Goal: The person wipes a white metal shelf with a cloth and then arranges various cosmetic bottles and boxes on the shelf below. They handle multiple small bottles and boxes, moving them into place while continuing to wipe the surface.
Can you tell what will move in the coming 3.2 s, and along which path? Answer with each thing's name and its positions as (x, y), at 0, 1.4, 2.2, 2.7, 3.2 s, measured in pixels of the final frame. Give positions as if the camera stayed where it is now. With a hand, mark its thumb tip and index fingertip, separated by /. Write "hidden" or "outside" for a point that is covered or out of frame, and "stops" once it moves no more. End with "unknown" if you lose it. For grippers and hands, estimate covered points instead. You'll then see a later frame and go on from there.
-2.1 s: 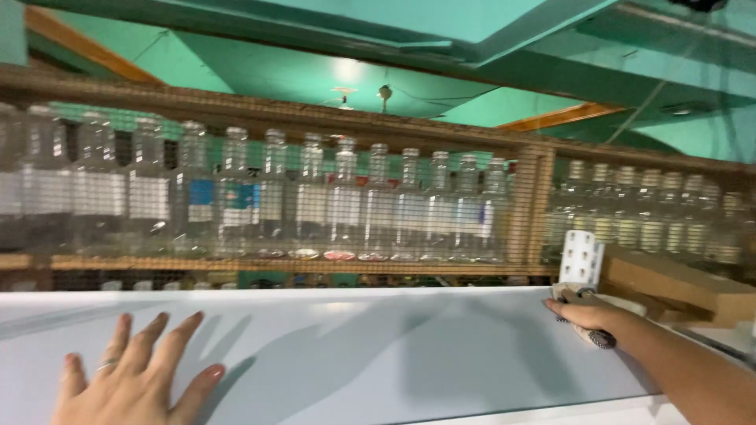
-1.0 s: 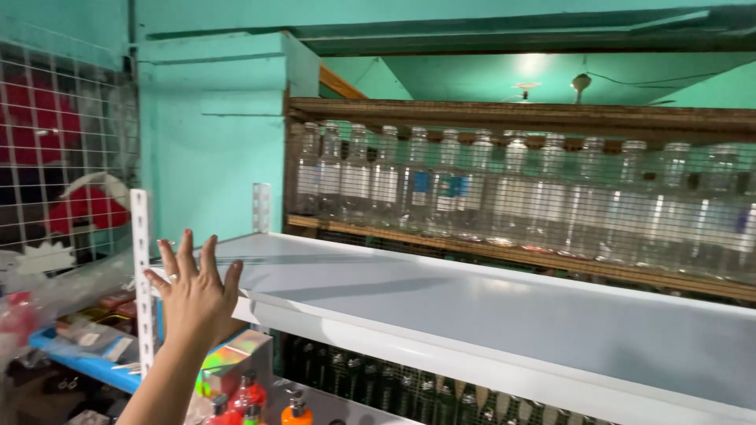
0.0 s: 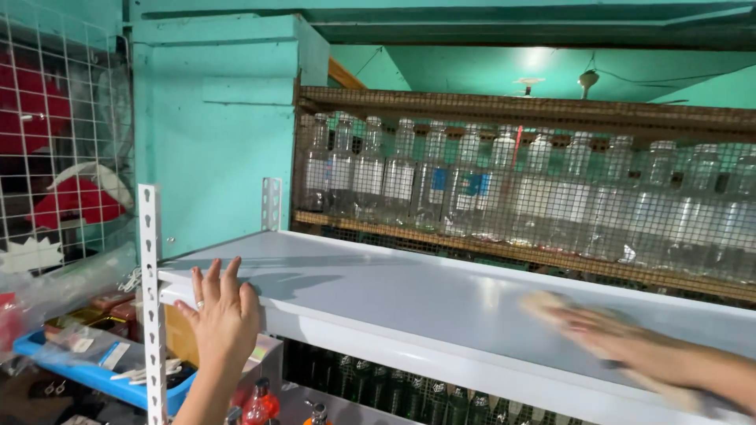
beige cloth glove with dark trim: (591, 333) (210, 257) (440, 306) outside outside
left hand: (245, 286)/(231, 259) (254, 276)/(192, 247) unknown
right hand: (524, 315)/(501, 302) (192, 240)/(180, 256) (413, 357)/(425, 327) outside outside

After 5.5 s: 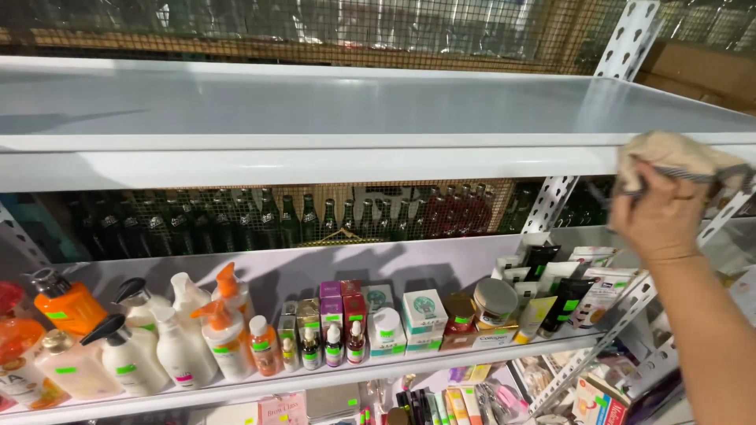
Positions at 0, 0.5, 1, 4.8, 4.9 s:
beige cloth glove with dark trim: (676, 161) (642, 200) (400, 239) (401, 258) (393, 251)
right hand: (633, 189)/(645, 172) (612, 202)/(631, 179) (391, 220)/(403, 208) (399, 253)/(398, 248) (398, 237)/(399, 235)

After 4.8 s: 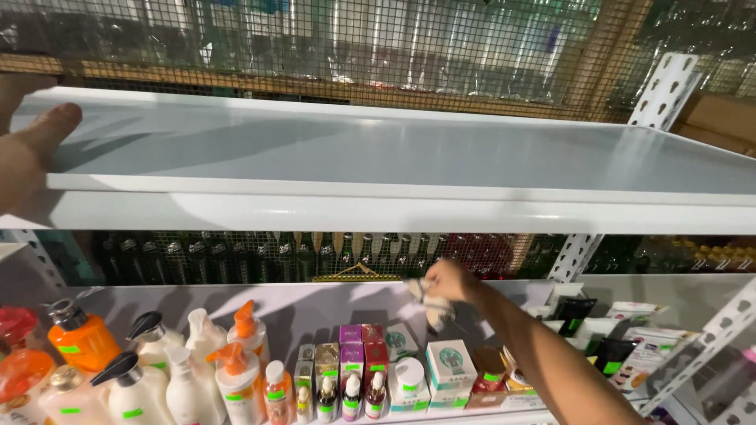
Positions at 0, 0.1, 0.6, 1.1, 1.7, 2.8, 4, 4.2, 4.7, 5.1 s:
beige cloth glove with dark trim: (431, 300) (425, 294) (427, 311) outside (509, 326) (468, 293) (490, 297) (485, 292) (492, 294) (494, 294)
left hand: (44, 111)/(4, 72) (46, 107)/(4, 66) outside outside (384, 319)/(386, 292) (358, 356)/(358, 321) (366, 345)/(370, 309) (374, 348)/(372, 312) (358, 365)/(356, 321) (352, 374)/(353, 328)
right hand: (429, 294)/(428, 289) (430, 277)/(431, 275) (437, 259)/(434, 249) (497, 359)/(493, 342) (480, 233)/(553, 160) (478, 210)/(533, 163) (483, 224)/(529, 171) (480, 225)/(524, 174) (484, 226)/(530, 176) (485, 235)/(533, 182)

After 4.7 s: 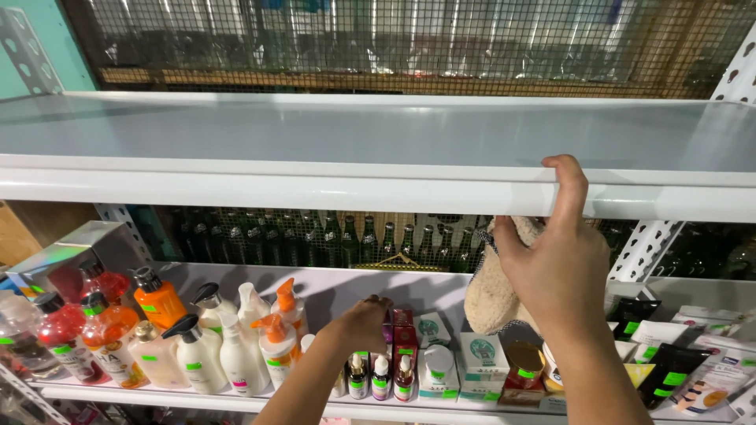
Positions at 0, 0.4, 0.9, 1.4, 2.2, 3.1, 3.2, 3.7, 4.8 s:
beige cloth glove with dark trim: (494, 287) (499, 287) (465, 274) (461, 249) stops
bunch of purple and red cosmetic boxes: (397, 333) (397, 333) (397, 331) (394, 323) (396, 319) (391, 273) (391, 270) (393, 257) (393, 257)
gold cosmetic box: (360, 350) (360, 350) (360, 350) (360, 350) (360, 350) (360, 350) (360, 350) (354, 337) (384, 280)
slim silver-green cosmetic box: (343, 354) (343, 354) (343, 354) (343, 354) (343, 354) (343, 354) (343, 354) (337, 342) (346, 279)
left hand: (387, 352)/(388, 309) (381, 359)/(385, 316) (380, 358)/(391, 318) (381, 354)/(388, 320) (378, 332)/(386, 303) (384, 275)/(389, 256) (373, 282)/(377, 263) (315, 348)/(323, 325) (343, 291)/(344, 267)
right hand: (503, 215)/(552, 160) (506, 226)/(560, 167) (449, 260)/(436, 254) (398, 353)/(399, 299) (412, 339)/(380, 260) (390, 269)/(392, 255) (379, 260)/(382, 256) (360, 346)/(356, 323) (401, 264)/(400, 256)

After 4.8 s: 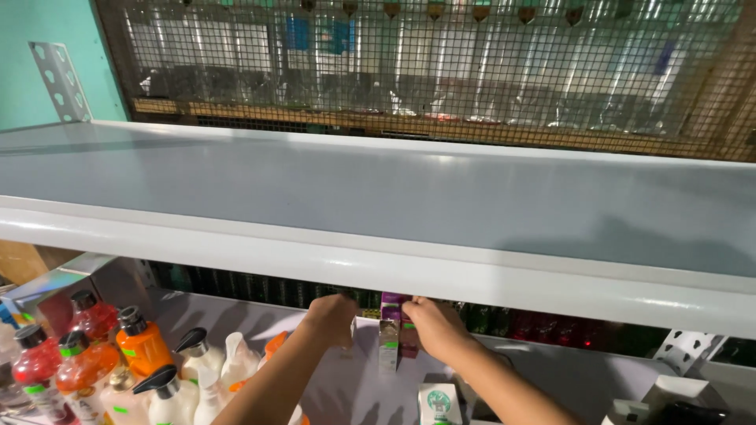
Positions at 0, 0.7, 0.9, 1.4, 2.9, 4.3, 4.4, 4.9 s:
slim silver-green cosmetic box: (348, 335) (372, 320) (372, 322) (376, 317) stops
white and teal box: (438, 404) (438, 400) (434, 405) (423, 370) (424, 359) stops
dark dropper bottle with white cap: hidden hidden hidden hidden (362, 396) hidden hidden (376, 370)
purple dropper bottle with white cap: hidden hidden hidden hidden (384, 396) (394, 371) stops
red-brown dropper bottle with white cap: hidden hidden hidden hidden (403, 406) (412, 387) stops
small orange bottle with white cap: outside outside outside outside outside (312, 415) (321, 387) (352, 318)
tiny yellow dropper bottle: outside outside outside outside outside (337, 407) (345, 376) (354, 354)
left hand: (344, 348)/(348, 320) (365, 318)/(373, 296) (358, 323)/(366, 302) outside/(347, 381) (361, 387)/(368, 378) (310, 379)/(313, 378) (316, 358)/(318, 352) (358, 287)/(361, 258)
right hand: (410, 326)/(410, 316) (456, 411)/(425, 369) outside/(415, 376) (437, 392)/(415, 349) (396, 392)/(388, 390) (341, 395)/(332, 396) (349, 364)/(342, 364) (365, 323)/(361, 326)

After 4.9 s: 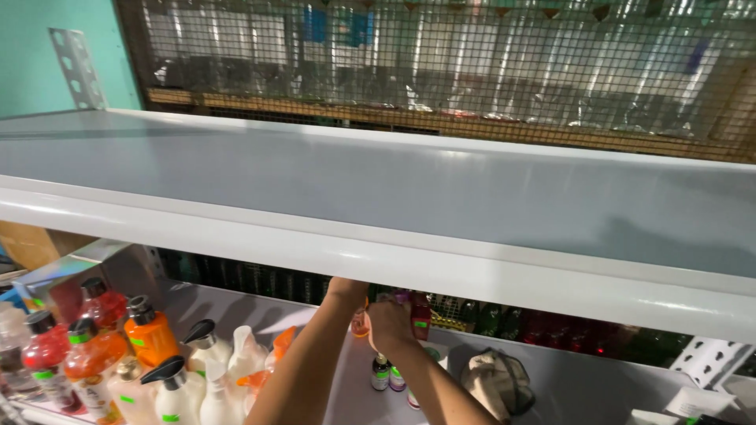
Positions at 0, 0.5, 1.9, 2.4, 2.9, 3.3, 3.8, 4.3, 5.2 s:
beige cloth glove with dark trim: (499, 382) (499, 382) (499, 382) (499, 382) (503, 388) (544, 341) (620, 335) outside outside
tiny yellow dropper bottle: (361, 356) (370, 336) (373, 347) stops
stack of white and teal boxes: hidden hidden outside (468, 408) (473, 394) (485, 377) (489, 332) stops
small white jar on a teal-white box: hidden hidden outside outside outside outside (501, 379) (488, 378) (491, 375)
left hand: (366, 287)/(370, 258) (372, 295)/(374, 282) outside outside outside/(477, 410) outside/(499, 383) (506, 407)/(501, 330) (472, 394)/(479, 337) outside
right hand: (373, 325)/(368, 327) (373, 328)/(378, 327) outside/(452, 414) outside/(456, 341) (519, 404)/(499, 368) (558, 345)/(562, 336) (651, 329)/(675, 312) outside/(589, 421) outside

